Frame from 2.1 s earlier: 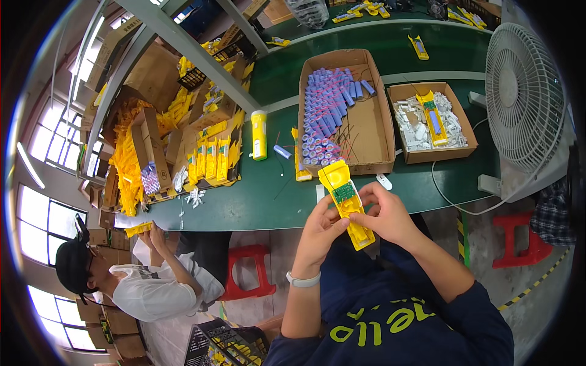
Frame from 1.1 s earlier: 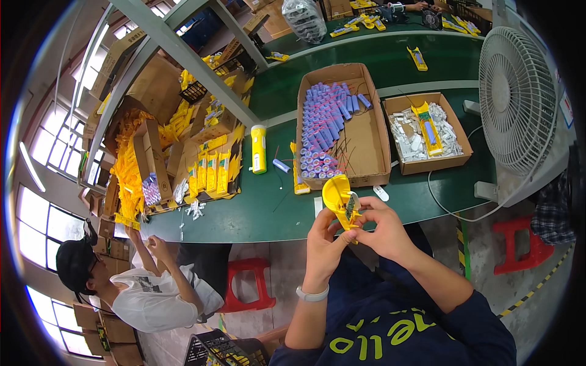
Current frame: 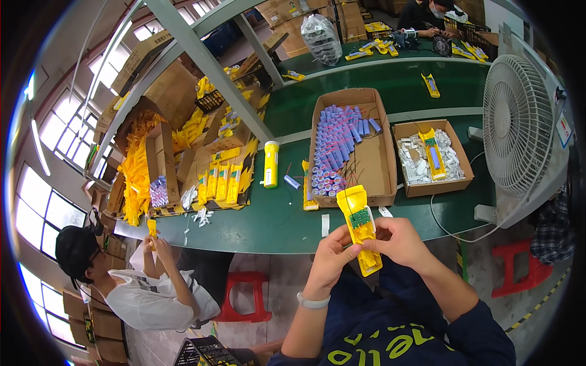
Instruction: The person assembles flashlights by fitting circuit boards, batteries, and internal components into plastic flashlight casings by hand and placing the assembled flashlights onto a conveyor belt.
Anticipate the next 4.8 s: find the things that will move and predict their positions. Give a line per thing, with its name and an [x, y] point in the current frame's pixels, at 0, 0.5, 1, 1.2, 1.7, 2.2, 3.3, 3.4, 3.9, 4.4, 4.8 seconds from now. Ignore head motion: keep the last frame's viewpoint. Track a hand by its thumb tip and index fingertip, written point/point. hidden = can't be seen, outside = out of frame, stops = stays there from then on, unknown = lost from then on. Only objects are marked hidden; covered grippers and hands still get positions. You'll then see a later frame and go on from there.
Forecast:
yellow flashlight casing with circuit board: [360, 229] [355, 229] [363, 232] [360, 228] [360, 227] [357, 204] [367, 211] [368, 212] [373, 223] [370, 218] [347, 212]
left hand: [362, 247]/[361, 223] [360, 237]/[361, 227] [365, 242]/[366, 230] [360, 234]/[364, 225] [359, 230]/[362, 221] [355, 210]/[360, 196] [370, 230]/[368, 203] [373, 231]/[369, 205] [376, 237]/[375, 219] [362, 223]/[367, 218] [342, 217]/[343, 215]
right hand: [363, 244]/[366, 233] [359, 246]/[365, 234] [362, 249]/[365, 236] [364, 247]/[364, 234] [362, 241]/[367, 233] [362, 221]/[365, 213] [370, 225]/[372, 218] [372, 227]/[372, 221] [376, 240]/[376, 229] [373, 237]/[377, 227] [382, 220]/[386, 214]

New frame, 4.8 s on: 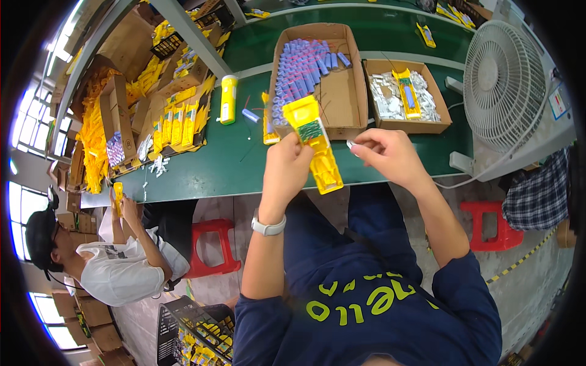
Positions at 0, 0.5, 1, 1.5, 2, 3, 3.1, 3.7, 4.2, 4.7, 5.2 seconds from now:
yellow flashlight casing with circuit board: [314, 144] [245, 154] [237, 148] [240, 139] [258, 116] [280, 117] [280, 118] [287, 130] [279, 150] [267, 151] [261, 135]
purple cylindrical battery: hidden hidden hidden [336, 65] [318, 122] [295, 140] [295, 141] [298, 139] [286, 160] [275, 163] [276, 150]
small white plastic piece: hidden hidden hidden hidden hidden hidden hidden hidden hidden [382, 89] [371, 126]
left hand: [309, 148]/[309, 147] [241, 158]/[245, 148] [232, 152]/[236, 141] [237, 143]/[242, 132] [250, 124]/[258, 106] [279, 123]/[287, 109] [280, 122]/[288, 109] [292, 133]/[293, 115] [273, 150]/[279, 135] [262, 151]/[267, 135] [265, 139]/[264, 121]
right hand: [354, 153]/[358, 147] [325, 72]/[328, 67] [324, 64]/[326, 55] [334, 64]/[333, 51] [321, 99]/[306, 95] [295, 151]/[288, 118] [295, 153]/[288, 120] [313, 149]/[307, 117] [384, 88]/[384, 88] [383, 91]/[385, 89] [375, 136]/[370, 124]

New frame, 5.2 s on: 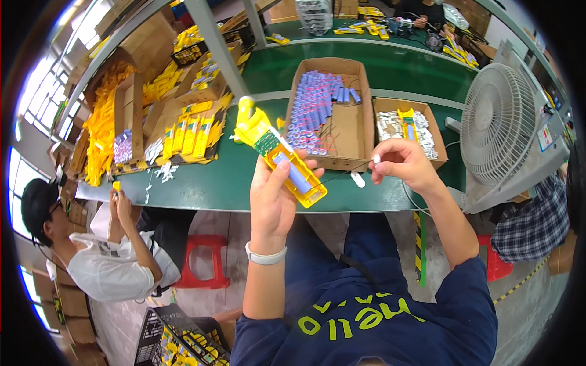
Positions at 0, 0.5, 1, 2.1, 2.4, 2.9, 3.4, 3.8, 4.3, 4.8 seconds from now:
yellow flashlight casing with circuit board: [281, 157] [268, 153] [275, 146] [283, 145] [289, 143] [298, 144] [301, 145] [387, 68] [372, 66] [378, 62]
purple cylindrical battery: [293, 173] [291, 167] [303, 165] [311, 166] [315, 168] [323, 171] [322, 167] [393, 73] [377, 70] [381, 62]
small white plastic piece: [376, 159] [367, 177] [327, 188] [329, 186] [332, 187] hidden hidden hidden hidden hidden
left hand: [286, 162]/[285, 145] [283, 153]/[280, 137] [298, 154]/[285, 133] [309, 156]/[292, 133] [313, 157]/[295, 135] [320, 160]/[300, 136] [317, 158]/[304, 136] [292, 181]/[285, 166] [287, 195]/[288, 193] [276, 182]/[281, 184]
right hand: [379, 168]/[376, 158] [372, 177]/[372, 164] [337, 187]/[335, 179] [338, 186]/[337, 180] [335, 186]/[341, 177] [335, 185]/[329, 176] [336, 184]/[330, 177] [400, 87]/[395, 88] [383, 75]/[383, 78] [361, 64]/[361, 68]

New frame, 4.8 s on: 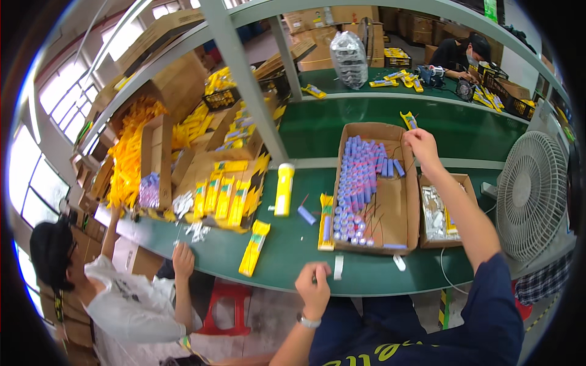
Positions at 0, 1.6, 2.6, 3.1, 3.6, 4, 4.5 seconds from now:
yellow flashlight casing with circuit board: [254, 248] [254, 248] [253, 245] [290, 279] [335, 281] [344, 281] [342, 285]

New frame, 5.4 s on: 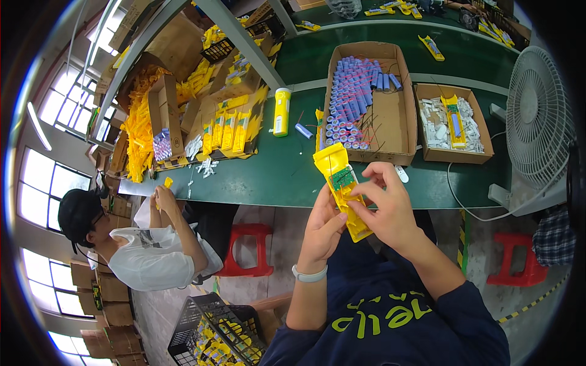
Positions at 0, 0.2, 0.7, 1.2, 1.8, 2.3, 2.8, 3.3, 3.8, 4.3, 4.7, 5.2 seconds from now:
yellow flashlight casing with circuit board: [344, 191] [343, 192] [346, 185] [351, 178] [352, 174] [352, 170] [304, 167] [291, 164] [325, 137] [334, 143] [333, 141] [337, 147]
purple cylindrical battery: hidden hidden hidden hidden hidden hidden hidden [369, 96] [343, 166] [343, 169] [343, 164] [348, 164]
left hand: [350, 214]/[338, 175] [354, 216]/[343, 177] [353, 194]/[355, 179] [357, 187]/[356, 178] [356, 178]/[356, 172] [352, 175]/[352, 171] [300, 170]/[304, 162] [284, 166]/[289, 158] [317, 146]/[315, 148] [329, 153]/[328, 150] [328, 151]/[331, 144] [347, 158]/[344, 140]
right hand: [356, 203]/[356, 193] [355, 198]/[366, 174] [355, 200]/[362, 187] [361, 191]/[366, 176] [362, 192]/[366, 178] [364, 189]/[365, 180] [375, 98]/[377, 95] [365, 99]/[368, 89] [342, 175]/[345, 151] [340, 166]/[340, 126] [341, 181]/[332, 156] [377, 149]/[369, 139]

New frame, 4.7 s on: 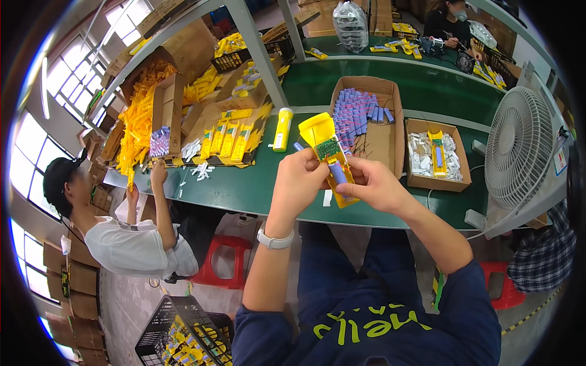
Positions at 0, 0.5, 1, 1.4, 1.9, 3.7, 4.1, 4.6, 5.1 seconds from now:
yellow flashlight casing with circuit board: [331, 159] [336, 164] [334, 166] [337, 165] [336, 167] [341, 166] [336, 165] [336, 160] [338, 161]
purple cylindrical battery: [340, 178] [343, 179] [339, 179] [342, 178] [340, 180] [348, 184] [344, 184] [347, 179] [355, 181]
small white plastic piece: hidden hidden hidden hidden hidden [400, 190] [401, 196] [380, 208] [369, 198]
left hand: [328, 165]/[331, 160] [343, 173]/[341, 158] [337, 171]/[336, 161] [339, 170]/[338, 159] [338, 172]/[338, 161] [345, 176]/[342, 159] [341, 175]/[338, 159] [346, 171]/[340, 156] [356, 176]/[346, 161]
right hand: [337, 191]/[331, 170] [368, 169]/[361, 161] [415, 145]/[415, 145] [413, 146]/[413, 146] [410, 143]/[409, 143] [405, 186]/[400, 191] [403, 199]/[400, 194] [386, 208]/[385, 197] [372, 202]/[375, 196]

